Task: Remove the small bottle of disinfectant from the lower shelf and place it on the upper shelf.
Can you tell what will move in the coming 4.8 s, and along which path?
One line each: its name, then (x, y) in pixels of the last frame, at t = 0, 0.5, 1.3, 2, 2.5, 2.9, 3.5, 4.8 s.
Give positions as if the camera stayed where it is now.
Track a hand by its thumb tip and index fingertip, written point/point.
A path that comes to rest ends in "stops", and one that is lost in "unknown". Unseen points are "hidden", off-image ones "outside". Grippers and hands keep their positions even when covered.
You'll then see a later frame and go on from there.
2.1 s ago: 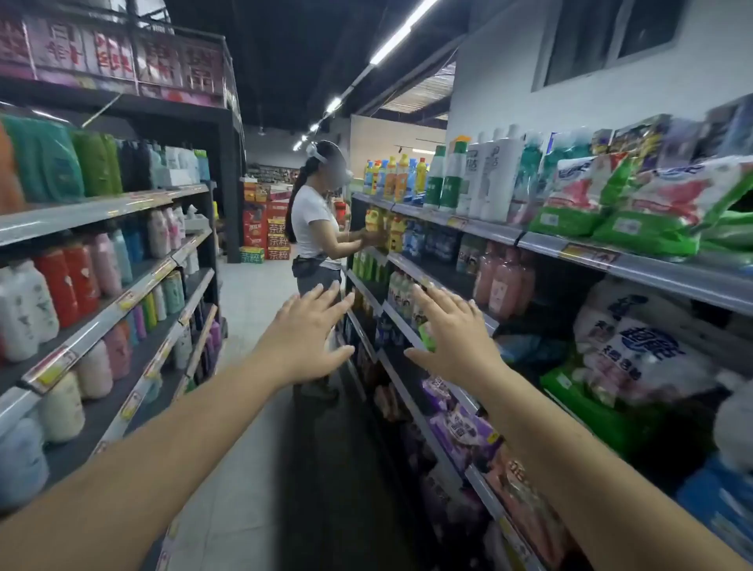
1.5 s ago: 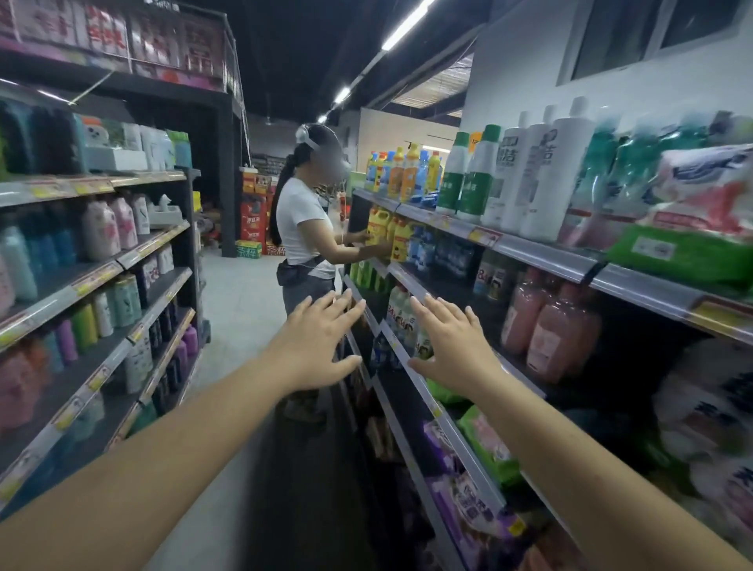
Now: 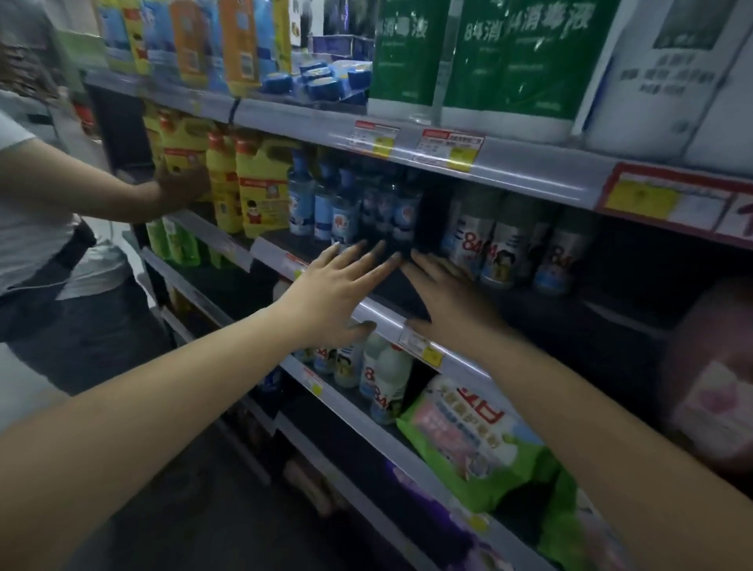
small 84 disinfectant bottle with red cap: (389, 381) (389, 381) (389, 381) (387, 381) (386, 380) (378, 378) (365, 312) (444, 246)
left hand: (381, 323)/(400, 247) (336, 325)/(374, 271) (335, 372)/(375, 342) (361, 378)/(384, 343) (374, 381)/(378, 364) (364, 382)/(369, 361) (349, 322)/(358, 287) (435, 250)/(442, 203)
right hand: (403, 315)/(398, 249) (372, 326)/(380, 260) (378, 389)/(399, 349) (379, 390)/(411, 362) (364, 379)/(402, 359) (356, 386)/(386, 362) (342, 327)/(367, 287) (415, 260)/(453, 232)

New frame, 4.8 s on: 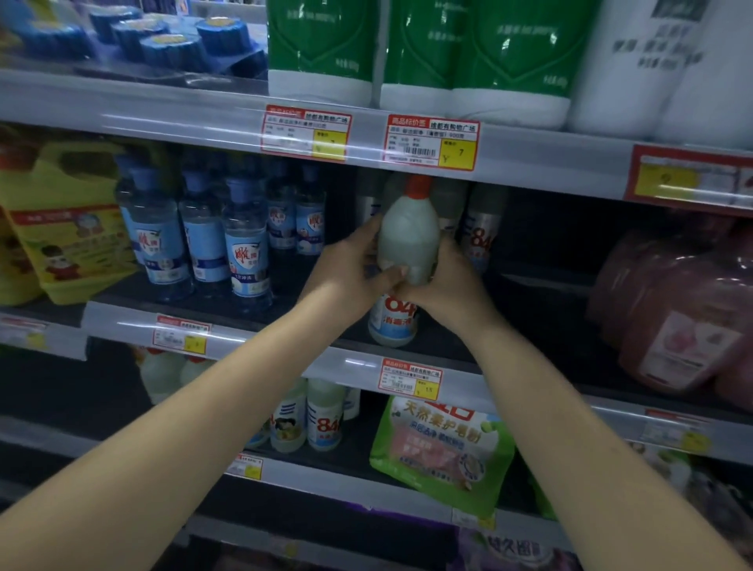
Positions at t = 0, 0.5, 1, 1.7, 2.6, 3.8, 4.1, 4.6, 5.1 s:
small 84 disinfectant bottle with red cap: (405, 259) (379, 250) (354, 230) (359, 224) stops
small 84 disinfectant bottle with red cap: (326, 413) (326, 413) (326, 413) (326, 413) (326, 413) (323, 416) (331, 417) (331, 412) (317, 443)
left hand: (405, 269)/(394, 209) (385, 279)/(366, 230) (359, 250)/(340, 224) (362, 239)/(347, 230) (285, 391)/(291, 378) (321, 402)/(324, 386) (324, 407)/(331, 376) (331, 419)/(328, 389) (318, 464)/(315, 427)
right hand: (381, 285)/(408, 240) (360, 297)/(381, 255) (351, 280)/(359, 259) (344, 289)/(362, 240) (308, 410)/(297, 401) (324, 392)/(333, 375) (324, 411)/(339, 384) (313, 430)/(341, 381) (310, 461)/(320, 417)

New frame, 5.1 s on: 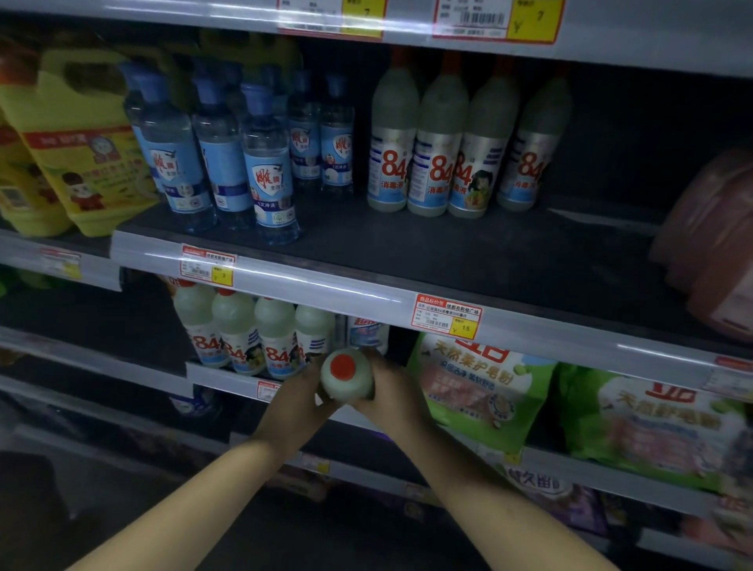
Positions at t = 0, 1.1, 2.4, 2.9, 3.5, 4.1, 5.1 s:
small 84 disinfectant bottle with red cap: (347, 376) (536, 186) (536, 180) (533, 169) (531, 155) stops
left hand: (349, 395)/(345, 360) (526, 219)/(541, 162) (513, 240)/(515, 228) (514, 227)/(515, 227) (501, 231)/(524, 168) (334, 400)/(341, 334) (306, 355)/(301, 343)
right hand: (340, 393)/(350, 352) (512, 223)/(539, 154) (523, 249)/(540, 238) (520, 231)/(524, 217) (499, 234)/(502, 191) (386, 404)/(374, 365) (306, 354)/(330, 320)

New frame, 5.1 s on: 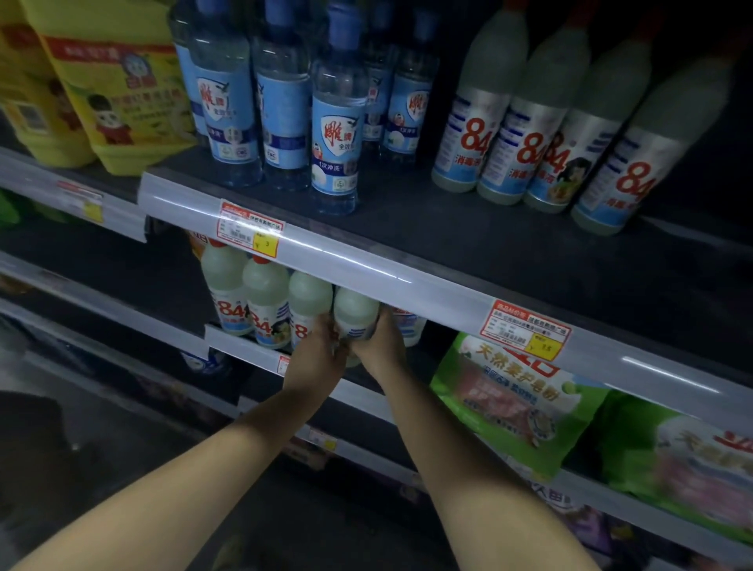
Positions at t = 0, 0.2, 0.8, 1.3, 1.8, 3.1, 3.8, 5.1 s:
small 84 disinfectant bottle with red cap: (355, 321) (342, 329) (359, 363) (591, 230) (606, 176) (458, 126) (464, 109) (466, 100)
left hand: (339, 340)/(334, 326) (334, 348)/(330, 324) (337, 414)/(326, 378) (547, 322)/(508, 231) (571, 227)/(576, 178) (445, 129)/(446, 101) (439, 185)/(456, 130) (285, 342)/(302, 329)
right hand: (339, 339)/(366, 304) (338, 351)/(354, 314) (356, 388)/(364, 335) (528, 321)/(587, 209) (576, 228)/(625, 160) (453, 150)/(473, 131) (448, 187)/(474, 141) (309, 338)/(325, 317)

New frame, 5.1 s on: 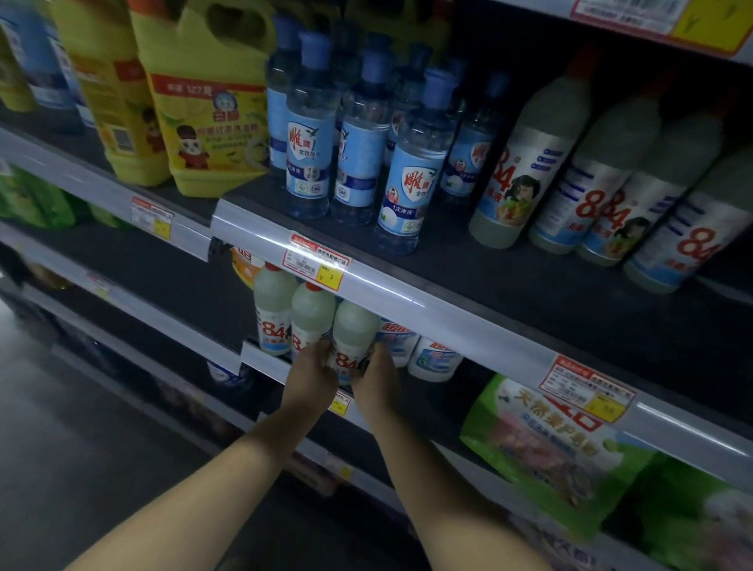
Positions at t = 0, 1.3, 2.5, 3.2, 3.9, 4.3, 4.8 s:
small 84 disinfectant bottle with red cap: (352, 339) (365, 364) (602, 238) (588, 217) (577, 205) (575, 196) (567, 188)
left hand: (325, 368)/(341, 357) (365, 416)/(366, 367) (621, 359)/(636, 237) (583, 284)/(620, 196) (530, 256)/(551, 228) (525, 267)/(555, 229) (535, 268)/(559, 226)
right hand: (347, 366)/(363, 346) (342, 395)/(376, 342) (554, 303)/(609, 250) (546, 264)/(598, 232) (559, 275)/(590, 227) (554, 256)/(590, 217) (553, 241)/(586, 204)

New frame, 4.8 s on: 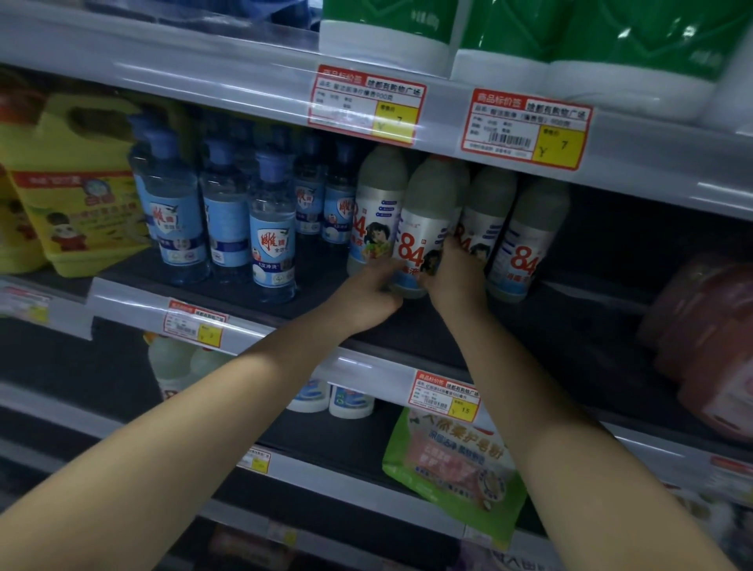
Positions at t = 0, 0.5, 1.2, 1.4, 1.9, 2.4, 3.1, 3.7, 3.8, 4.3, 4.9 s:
small 84 disinfectant bottle with red cap: (422, 227) (423, 218) (424, 212) stops
small 84 disinfectant bottle with red cap: (208, 361) (208, 361) (208, 361) (203, 385) (207, 382) (189, 401) (189, 341) (453, 279) (469, 278) (495, 271) (478, 260)
left hand: (396, 298)/(412, 260) (346, 306)/(369, 247) (193, 417)/(185, 367) (195, 405)/(193, 367) (212, 407)/(203, 378) (211, 423)/(196, 381) (226, 395)/(195, 332) (447, 322)/(438, 247) (464, 316)/(456, 242) (495, 303)/(487, 240) (474, 311)/(473, 231)
right hand: (415, 272)/(437, 239) (386, 275)/(428, 211) (230, 415)/(231, 368) (218, 398)/(233, 341) (199, 400)/(229, 353) (197, 418)/(208, 370) (197, 386)/(244, 289) (438, 318)/(481, 251) (453, 313)/(493, 249) (479, 295)/(516, 249) (461, 297)/(485, 257)

